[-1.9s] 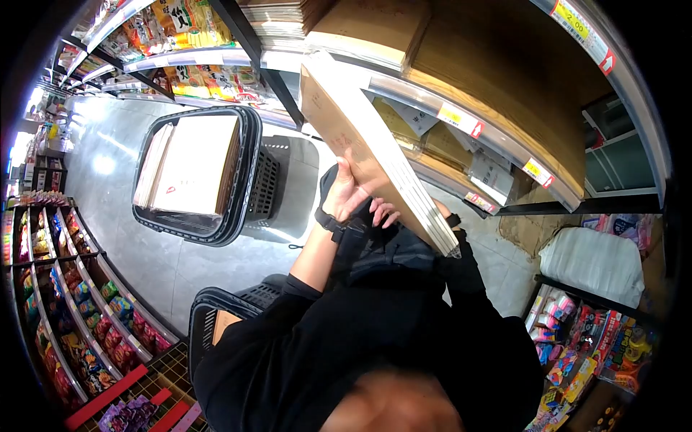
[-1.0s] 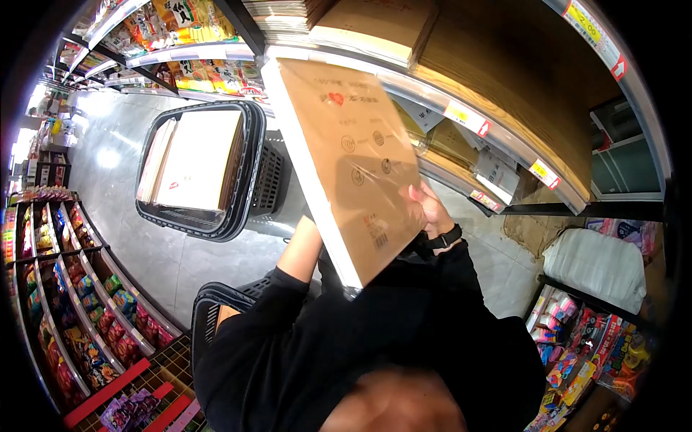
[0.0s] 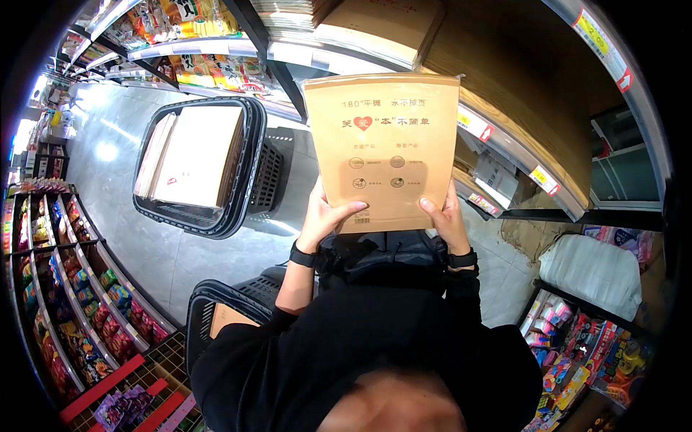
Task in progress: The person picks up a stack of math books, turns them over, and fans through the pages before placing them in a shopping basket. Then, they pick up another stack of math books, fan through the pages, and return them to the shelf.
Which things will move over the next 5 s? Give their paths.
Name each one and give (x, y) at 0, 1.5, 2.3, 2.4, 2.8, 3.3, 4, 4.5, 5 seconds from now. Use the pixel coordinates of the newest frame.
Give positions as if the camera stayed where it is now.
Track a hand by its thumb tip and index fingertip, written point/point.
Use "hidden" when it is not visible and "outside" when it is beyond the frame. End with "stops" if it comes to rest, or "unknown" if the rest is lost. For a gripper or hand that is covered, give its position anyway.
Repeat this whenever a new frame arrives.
plastic-wrapped stack of tan math books: (384, 153) (390, 148) (412, 142) (411, 141) (405, 140) (399, 138) (406, 132) (407, 124) (393, 144)
left hand: (364, 205)/(348, 169) (353, 200)/(343, 153) (367, 166)/(368, 130) (364, 164)/(368, 134) (339, 157)/(354, 136) (334, 149)/(351, 130) (372, 173)/(364, 130) (374, 185)/(360, 140) (355, 148)/(346, 127)
right hand: (423, 199)/(432, 172) (436, 194)/(443, 169) (468, 178)/(467, 154) (469, 178)/(468, 155) (461, 176)/(460, 152) (461, 163)/(455, 139) (461, 165)/(462, 140) (458, 179)/(466, 150) (437, 198)/(446, 165)

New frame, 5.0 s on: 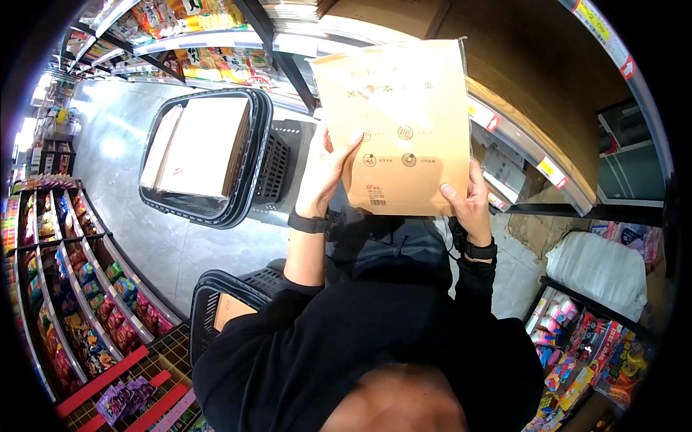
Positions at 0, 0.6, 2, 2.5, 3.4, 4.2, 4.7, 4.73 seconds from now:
plastic-wrapped stack of tan math books: (398, 130) (404, 131) (385, 133) (339, 135) (295, 143) (290, 149) (281, 167) (281, 166)
black plastic shopping basket: (230, 307) (230, 307) (230, 307) (230, 307) (230, 307) (239, 339) (267, 326) (268, 326)
left hand: (360, 133)/(351, 113) (367, 138)/(356, 120) (330, 126)/(322, 106) (247, 133)/(266, 113) (231, 259)/(229, 269) (264, 289)/(252, 299) (235, 260)/(231, 279) (235, 259)/(232, 278)
right hand: (442, 185)/(451, 152) (440, 175)/(448, 150) (432, 165)/(434, 153) (392, 160)/(374, 160) (335, 150)/(327, 151) (330, 155)/(318, 151) (329, 163)/(317, 176) (330, 163)/(318, 176)

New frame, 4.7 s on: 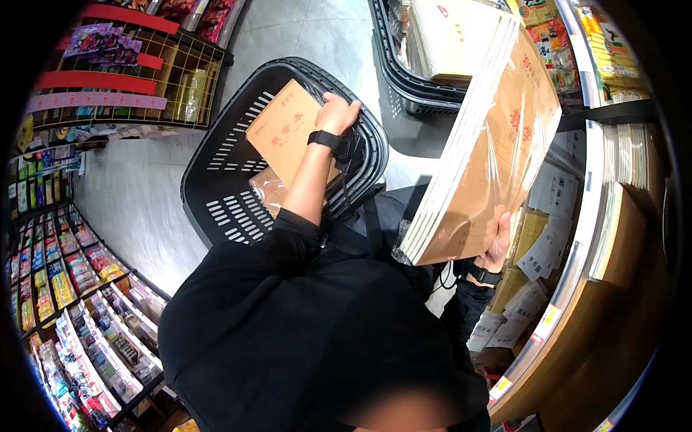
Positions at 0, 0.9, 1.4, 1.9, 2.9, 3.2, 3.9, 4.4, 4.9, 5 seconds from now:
plastic-wrapped stack of tan math books: (492, 151) (446, 104) (280, 120) (219, 147) (271, 148) (271, 148) hidden hidden hidden hidden
black plastic shopping basket: (283, 160) (368, 120) stops
plastic-wrapped stack of tan math books: (621, 234) (621, 234) (621, 234) (621, 234) (621, 234) (621, 234) (621, 234) (621, 234) (621, 243) (617, 249)
left hand: (357, 102)/(327, 101) (341, 109)/(360, 113) (254, 160)/(242, 134) (204, 165)/(200, 154) (248, 160)/(249, 161) (236, 126)/(242, 123) (541, 182)/(544, 178) (618, 190)/(613, 185) (622, 204)/(616, 199) (619, 212)/(614, 208)
right hand: (510, 214)/(492, 198) (481, 159)/(490, 137) (349, 140)/(350, 122) (338, 194)/(333, 173) (338, 188)/(335, 176) (341, 190)/(339, 178) (554, 251)/(558, 247) (596, 290)/(595, 288) (601, 292)/(600, 286) (596, 305)/(596, 299)

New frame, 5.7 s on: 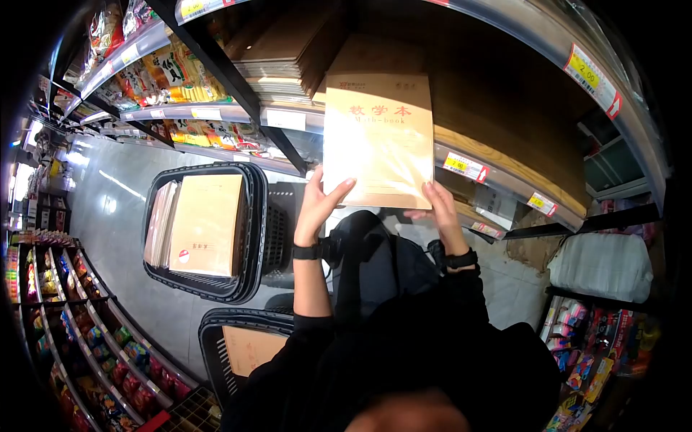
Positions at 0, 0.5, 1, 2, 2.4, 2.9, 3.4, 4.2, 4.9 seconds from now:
plastic-wrapped stack of tan math books: (378, 140) (379, 144) (389, 173) (417, 180) (413, 181) (413, 180) (403, 174) (414, 168) (399, 167)
left hand: (353, 182)/(339, 164) (368, 182)/(353, 165) (360, 174)/(356, 162) (389, 224)/(377, 187) (387, 222)/(378, 194) (388, 224)/(378, 190) (375, 234)/(360, 200) (401, 253)/(370, 200) (385, 242)/(366, 197)
right hand: (427, 184)/(415, 179) (415, 175)/(422, 156) (426, 214)/(433, 192) (454, 215)/(456, 197) (455, 211)/(456, 195) (456, 210)/(454, 196) (445, 217)/(449, 195) (458, 209)/(460, 188) (444, 217)/(458, 190)

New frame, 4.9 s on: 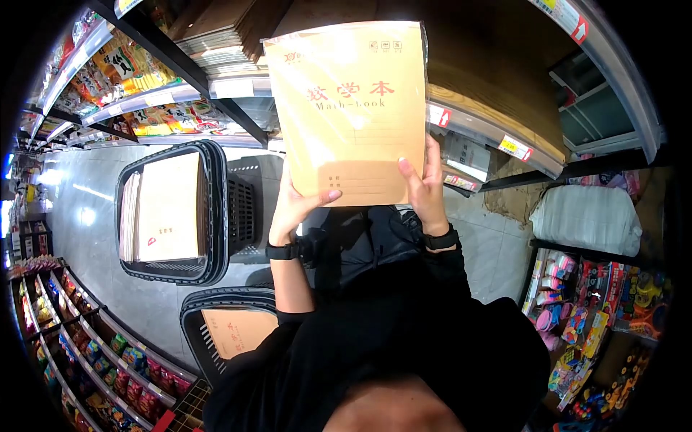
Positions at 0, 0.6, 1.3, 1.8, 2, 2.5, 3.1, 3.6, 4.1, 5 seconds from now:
plastic-wrapped stack of tan math books: (350, 117) (355, 119) (346, 135) (353, 133) (348, 133) (335, 144) (333, 142) (315, 146) (315, 150) (300, 162)
left hand: (339, 193)/(314, 149) (344, 190)/(324, 155) (331, 200)/(313, 165) (333, 198)/(315, 161) (333, 197)/(316, 164) (328, 204)/(315, 179) (312, 211)/(297, 183) (301, 217)/(284, 186) (305, 216)/(289, 189) (276, 186)/(265, 174)
right hand: (400, 159)/(414, 130) (405, 162)/(417, 134) (397, 150)/(398, 123) (399, 150)/(401, 127) (397, 154)/(399, 130) (385, 170)/(386, 143) (379, 176)/(381, 142) (362, 174)/(362, 141) (362, 175)/(362, 148) (354, 179)/(361, 165)

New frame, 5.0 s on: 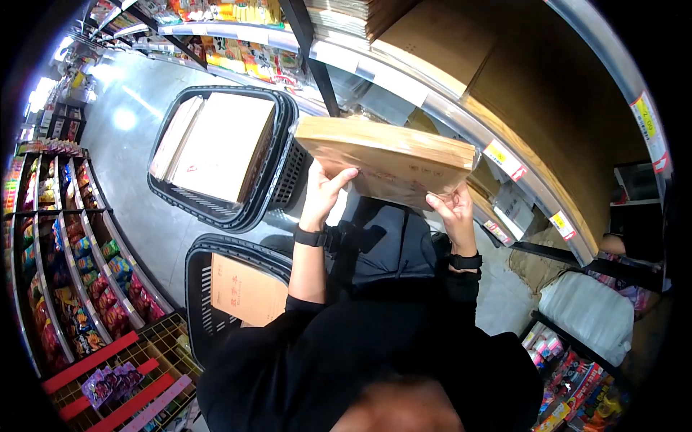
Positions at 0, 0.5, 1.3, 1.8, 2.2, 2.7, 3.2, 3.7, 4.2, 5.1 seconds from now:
plastic-wrapped stack of tan math books: (387, 158) (390, 154) (383, 160) (400, 164) (392, 155) (356, 138) (368, 154) (372, 164) (389, 175) (395, 166)
left hand: (354, 170)/(347, 154) (345, 176)/(339, 154) (331, 174)/(318, 159) (352, 172)/(331, 160) (344, 173)/(332, 157) (320, 162)/(314, 145) (311, 153)/(326, 142) (316, 158)/(335, 150) (334, 168)/(352, 165) (337, 172)/(347, 156)
right hand: (429, 196)/(441, 186) (428, 191)/(438, 178) (418, 170)/(425, 141) (445, 168)/(446, 149) (448, 171)/(449, 135) (417, 164)/(419, 142) (423, 173)/(421, 154) (421, 181)/(418, 162) (436, 182)/(432, 159) (440, 195)/(442, 164)

